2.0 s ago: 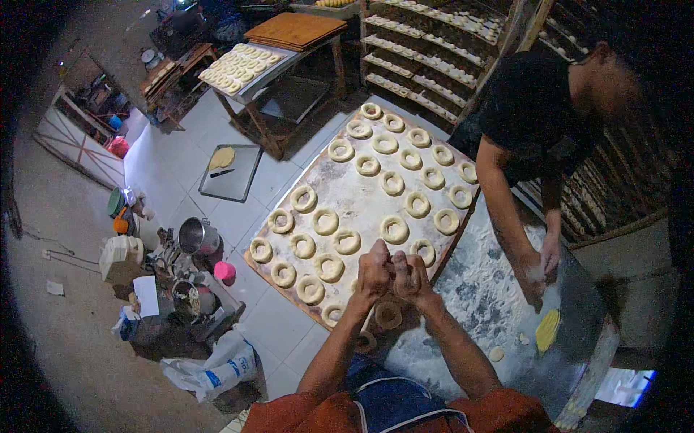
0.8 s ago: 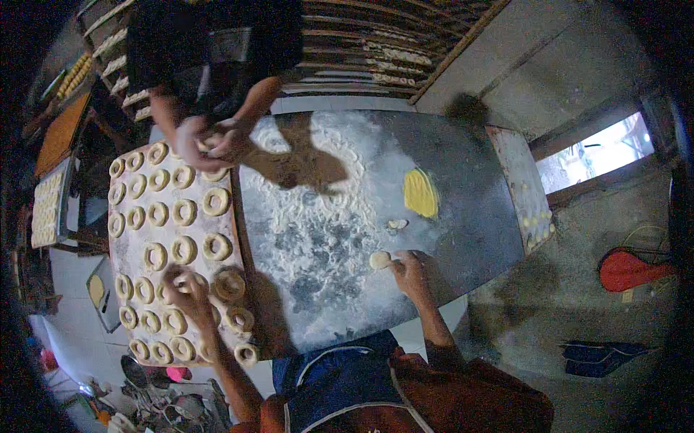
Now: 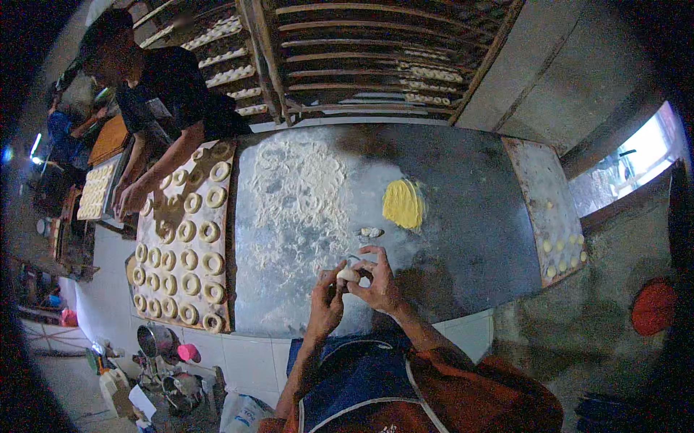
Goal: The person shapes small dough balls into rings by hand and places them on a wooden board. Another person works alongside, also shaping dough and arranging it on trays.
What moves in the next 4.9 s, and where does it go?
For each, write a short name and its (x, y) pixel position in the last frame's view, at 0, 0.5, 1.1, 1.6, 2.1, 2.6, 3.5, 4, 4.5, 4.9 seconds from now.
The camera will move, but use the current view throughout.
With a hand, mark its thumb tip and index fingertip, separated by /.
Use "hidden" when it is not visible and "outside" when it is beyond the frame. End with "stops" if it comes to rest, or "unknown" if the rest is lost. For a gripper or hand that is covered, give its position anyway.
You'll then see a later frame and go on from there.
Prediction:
pale dough piece: (348, 276) (348, 274) (294, 267) (193, 264) (160, 259) (134, 242) (138, 242) (138, 242) (138, 242) hidden
left hand: (343, 278)/(348, 268) (342, 276)/(335, 266) (293, 255)/(298, 261) (209, 254)/(214, 260) (164, 254)/(171, 258) (140, 242)/(148, 246) (151, 296)/(144, 289) (163, 340)/(163, 340) (212, 320)/(200, 317) (215, 319)/(208, 317)
right hand: (350, 285)/(359, 254) (369, 251)/(357, 252) (309, 245)/(309, 262) (210, 254)/(223, 263) (174, 254)/(190, 260) (144, 248)/(150, 241) (214, 240)/(204, 226) (276, 280)/(272, 275) (235, 302)/(220, 290) (232, 309)/(230, 301)

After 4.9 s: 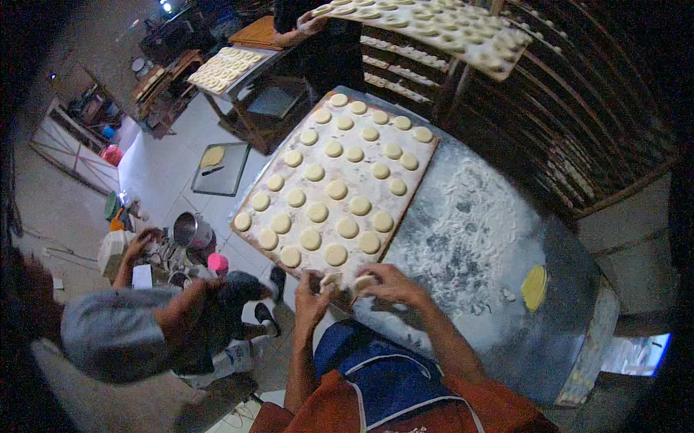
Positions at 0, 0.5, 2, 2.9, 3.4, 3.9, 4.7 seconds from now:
pale dough disc: (330, 281) (389, 293) hidden (405, 304) stops
pale dough piece: (364, 284) (416, 264) hidden (433, 322) (450, 347) (449, 346) (409, 313)
left hand: (332, 287)/(324, 280) (389, 298)/(387, 288) (392, 312)/(390, 300) (420, 332)/(417, 314) (448, 350)/(443, 348) (447, 359)/(442, 336) (400, 302)/(401, 301)
right hand: (364, 290)/(363, 280) (417, 269)/(419, 260) (443, 288)/(448, 283) (440, 335)/(445, 329) (450, 353)/(462, 341) (453, 337)/(448, 325) (416, 301)/(412, 312)

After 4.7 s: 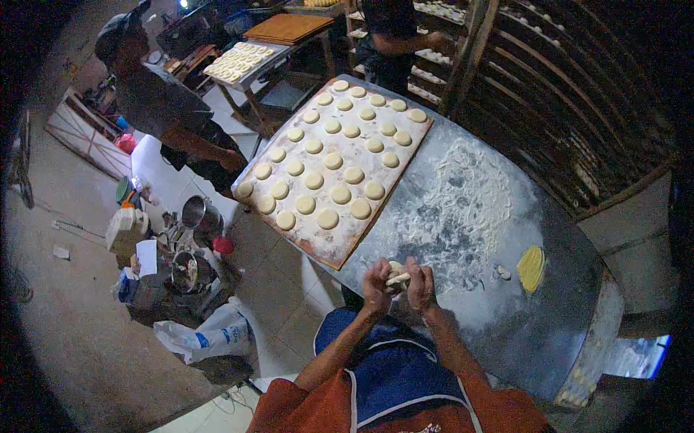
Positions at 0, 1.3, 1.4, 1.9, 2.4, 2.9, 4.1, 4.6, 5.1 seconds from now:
pale dough piece: (398, 279) (331, 251) stops
pale dough disc: (327, 219) (327, 219) (325, 220) (400, 230) (415, 234) stops
pale dough piece: (285, 220) (285, 220) (285, 220) (293, 221) (440, 248) (463, 281) (360, 252) (307, 234) (303, 233)
pale dough disc: (306, 205) (306, 205) (306, 205) (306, 205) (306, 205) (306, 205) (306, 205) (306, 205) (322, 215)
left hand: (389, 268)/(391, 269) (330, 248)/(321, 244) (329, 247)/(321, 241) (304, 227)/(297, 221) (434, 246)/(434, 245) (452, 284)/(452, 265) (348, 237)/(351, 244) (299, 227)/(295, 226) (271, 212)/(263, 205)
right hand: (404, 265)/(401, 279) (346, 237)/(346, 221) (335, 228)/(333, 214) (393, 238)/(394, 231) (438, 251)/(451, 244) (468, 271)/(461, 262) (356, 253)/(358, 252) (320, 220)/(320, 201) (325, 220)/(324, 213)

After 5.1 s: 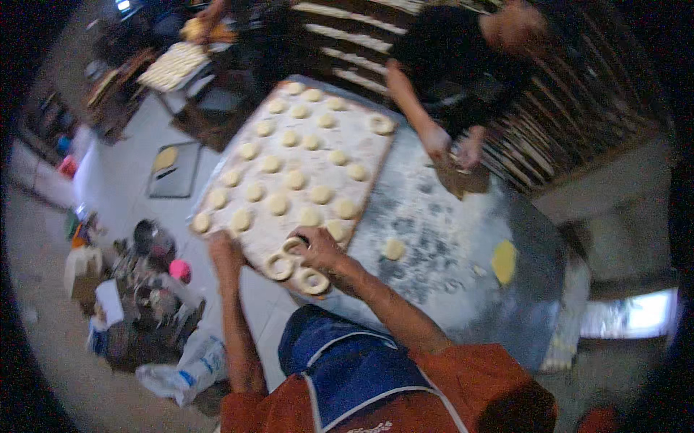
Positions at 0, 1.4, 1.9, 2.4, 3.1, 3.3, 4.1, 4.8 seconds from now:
pale dough disc: (295, 245) (421, 264) stops
pale dough piece: (222, 237) (456, 292) (411, 278) (289, 280) (246, 253) stops
pale dough piece: (202, 223) (202, 223) (202, 223) (202, 223) (190, 223) (206, 228) (450, 308) (439, 291)
pale dough disc: (241, 220) (241, 220) (241, 220) (241, 220) (240, 217) (313, 260) (445, 287) (445, 287)
left hand: (232, 243)/(223, 236) (451, 291)/(442, 279) (389, 262)/(400, 270) (279, 263)/(284, 266) (199, 226)/(193, 220) (214, 225)/(206, 219) (445, 311)/(444, 303) (439, 291)/(430, 288)
right hand: (299, 249)/(295, 240) (463, 275)/(447, 290) (420, 262)/(405, 268) (290, 280)/(290, 273) (239, 222)/(238, 219) (311, 265)/(312, 254) (445, 311)/(458, 301) (441, 294)/(434, 291)

